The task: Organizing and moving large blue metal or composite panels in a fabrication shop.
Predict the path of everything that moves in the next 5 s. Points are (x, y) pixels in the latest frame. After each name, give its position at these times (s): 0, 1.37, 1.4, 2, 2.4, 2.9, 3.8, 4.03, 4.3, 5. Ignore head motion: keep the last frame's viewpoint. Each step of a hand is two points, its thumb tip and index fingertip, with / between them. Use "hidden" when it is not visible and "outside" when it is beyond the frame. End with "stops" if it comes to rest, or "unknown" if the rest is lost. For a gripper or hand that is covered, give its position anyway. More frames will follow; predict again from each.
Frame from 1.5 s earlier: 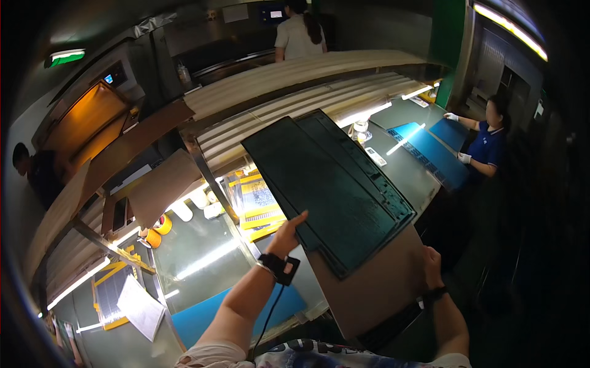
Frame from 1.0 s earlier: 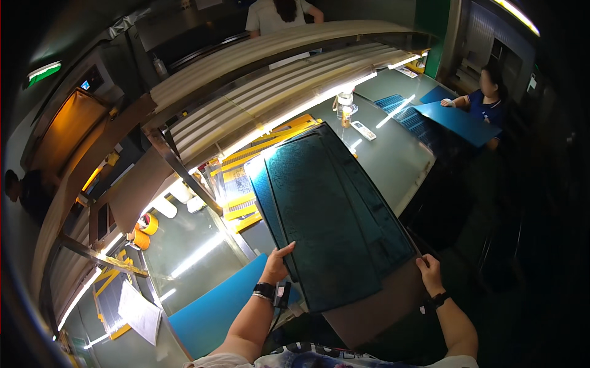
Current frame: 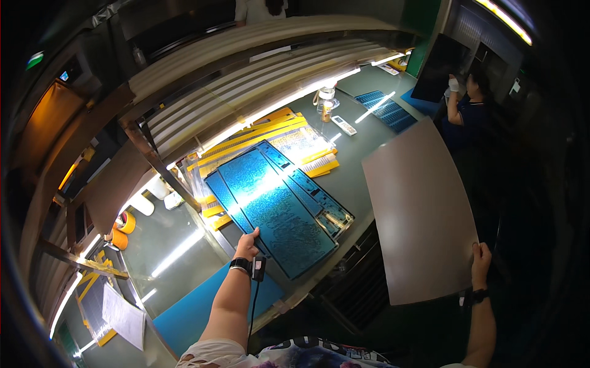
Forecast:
stack of blue patterned panels: (278, 207) (260, 219) (260, 219) (266, 211) (268, 210) (273, 209) (284, 225) stops
large blue panel with copper back: (422, 213) (339, 210) (338, 210) (361, 226) (366, 226) (373, 222) (396, 221) (390, 221) (390, 228) (400, 194)
left hand: (257, 227)/(259, 228) (242, 295)/(248, 291) (248, 290)/(255, 286) (281, 258)/(280, 267) (285, 252)/(283, 259) (290, 250)/(291, 252) (317, 304)/(312, 285) (308, 307)/(307, 310) (313, 290)/(323, 294) (282, 288)/(287, 292)
right hand: (476, 244)/(476, 253) (397, 210)/(397, 219) (396, 212)/(396, 220) (416, 241)/(411, 247) (422, 244)/(417, 249) (429, 243)/(423, 248) (447, 251)/(441, 254) (443, 250)/(437, 252) (445, 253)/(439, 255) (460, 223)/(460, 231)

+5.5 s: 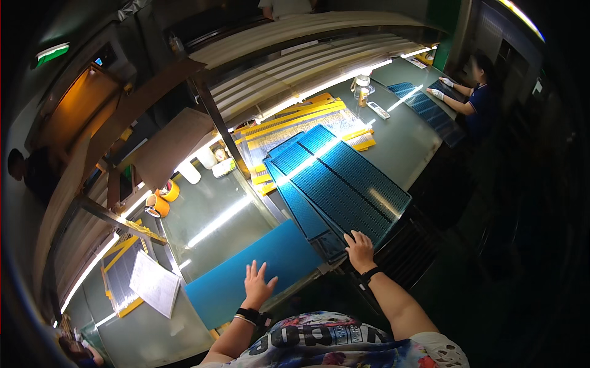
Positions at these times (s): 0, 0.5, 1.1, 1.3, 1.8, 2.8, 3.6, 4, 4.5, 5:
metal slotted rack: hidden hidden hidden hidden (394, 356) (398, 359) (401, 346) (401, 346) (401, 346) hidden
large blue panel with copper back: hidden hidden hidden hidden hidden hidden (382, 253) (381, 249) (432, 260) (465, 237)
left hand: (277, 280)/(265, 263) (267, 295)/(253, 274) (251, 302)/(250, 298) (252, 296)/(252, 293) (279, 288)/(278, 285) (294, 311)/(288, 311) (245, 318)/(245, 318) (249, 343)/(249, 342) (283, 335)/(276, 334) (306, 301)/(305, 297)
right hand: (349, 245)/(348, 235) (358, 242)/(359, 247) (375, 227)/(375, 228) (376, 235)/(376, 236) (353, 357)/(350, 356) (368, 354)/(361, 357) (372, 260)/(375, 261) (374, 255)/(375, 257) (444, 277)/(441, 280) (491, 269)/(487, 261)

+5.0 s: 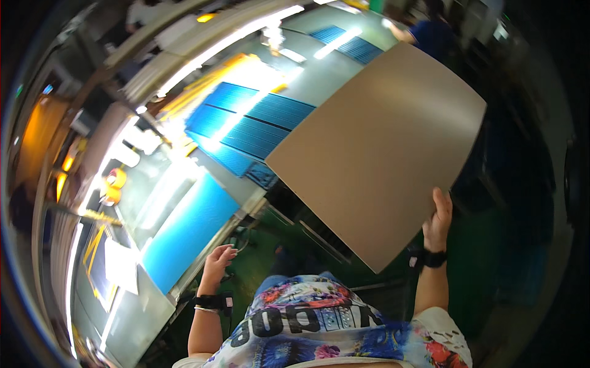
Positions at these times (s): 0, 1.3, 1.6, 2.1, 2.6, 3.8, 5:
large blue panel with copper back: (249, 121) (249, 121) (249, 121) (254, 127) (240, 138) (279, 137) (266, 127)
clear film with black grid pattern: (249, 121) (249, 121) (249, 121) (254, 127) (240, 138) (250, 76) (254, 151)
large blue panel with copper back: (383, 152) (182, 231) (192, 233) stops
left hand: (229, 249)/(232, 246) (178, 281)/(187, 274) (190, 284)/(201, 282) (118, 284)/(129, 286) (223, 173)/(252, 164) (282, 173)/(295, 179) (195, 201)/(218, 187)
right hand: (440, 192)/(432, 182) (214, 243)/(204, 246) (241, 219)/(231, 207) (303, 170)/(295, 161) (264, 199)/(260, 191) (299, 34)/(300, 38) (356, 118)/(354, 106)

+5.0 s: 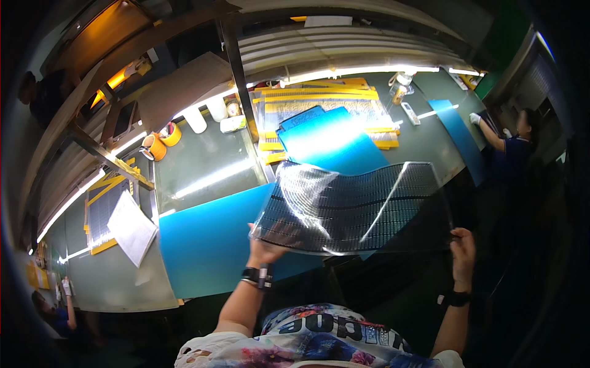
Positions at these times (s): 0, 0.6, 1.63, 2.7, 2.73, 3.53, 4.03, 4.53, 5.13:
clear film with black grid pattern: (350, 208) (255, 223) (240, 242) (222, 248) (222, 248) (227, 243) (236, 245) (232, 243) (236, 240)
large blue panel with copper back: (221, 244) (221, 244) (221, 244) (221, 244) (221, 244) (221, 244) (221, 244) (221, 244) (240, 241)
left hand: (264, 223)/(292, 218) (182, 266)/(185, 269) (176, 297)/(174, 297) (186, 299)/(182, 301) (186, 299)/(182, 301) (184, 298)/(181, 287) (177, 231)/(166, 223) (175, 227)/(162, 220) (201, 280)/(182, 271)
right hand: (457, 242)/(459, 229) (349, 256)/(349, 252) (326, 261)/(330, 263) (339, 259)/(342, 260) (340, 259)/(342, 260) (302, 192)/(299, 177) (306, 194)/(304, 178) (316, 224)/(312, 207) (325, 264)/(326, 271)

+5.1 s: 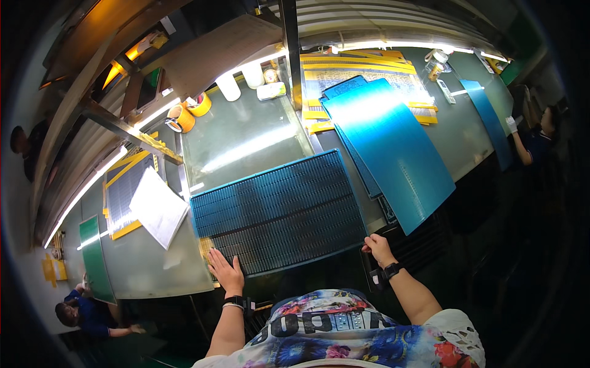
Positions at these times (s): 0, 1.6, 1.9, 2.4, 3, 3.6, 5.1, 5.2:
large blue panel with copper back: (392, 147) (392, 147) (392, 147) (392, 147) (382, 162) (386, 174) (157, 266) (158, 268)
large blue panel with copper back: (279, 214) outside outside outside outside hidden hidden hidden
left hand: (236, 258)/(215, 250) (88, 346)/(87, 296) (223, 248)/(235, 237) (270, 249)/(279, 243) (339, 230)/(340, 233) (306, 245)/(309, 244) (164, 292)/(159, 297) (172, 283)/(159, 282)
right hand: (365, 238)/(366, 245) (479, 132)/(466, 125) (431, 37)/(421, 30) (442, 114)/(444, 117) (420, 216)/(416, 214) (440, 240)/(437, 228) (382, 81)/(367, 89) (370, 53)/(359, 65)

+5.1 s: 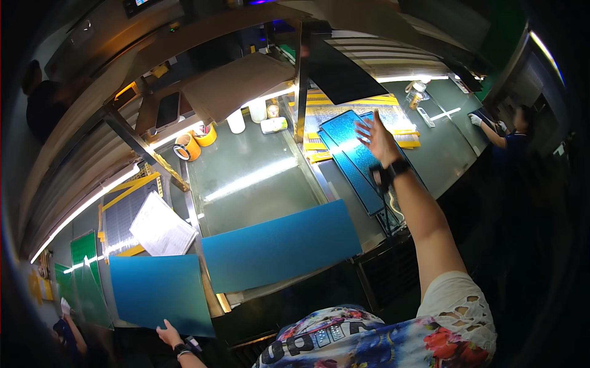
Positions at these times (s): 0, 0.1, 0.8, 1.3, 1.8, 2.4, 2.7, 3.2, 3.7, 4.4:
narrow blue panel: (339, 72) (339, 72) (385, 172) (384, 196) (384, 196) (384, 196) (418, 172) (394, 188) (393, 188) (378, 166)
narrow clear film with circuit pattern: (339, 72) (339, 72) (385, 172) (383, 196) (383, 197) (384, 196) (418, 172) (392, 188) (403, 175) (390, 203)
left hand: (164, 320)/(159, 325) (175, 310)/(161, 308) (307, 267)/(291, 251) (369, 227)/(379, 234) (373, 227)/(373, 228) (394, 234)/(396, 231) (381, 211)/(387, 213) (374, 214)/(396, 219) (386, 207)/(392, 212) (298, 199)/(326, 197)
right hand: (377, 112)/(363, 120) (366, 89)/(355, 99) (417, 230)/(417, 230) (403, 252)/(399, 254) (422, 243)/(419, 240) (428, 236)/(420, 235) (459, 224)/(455, 217) (394, 265)/(397, 249) (432, 216)/(430, 221) (464, 214)/(468, 201)

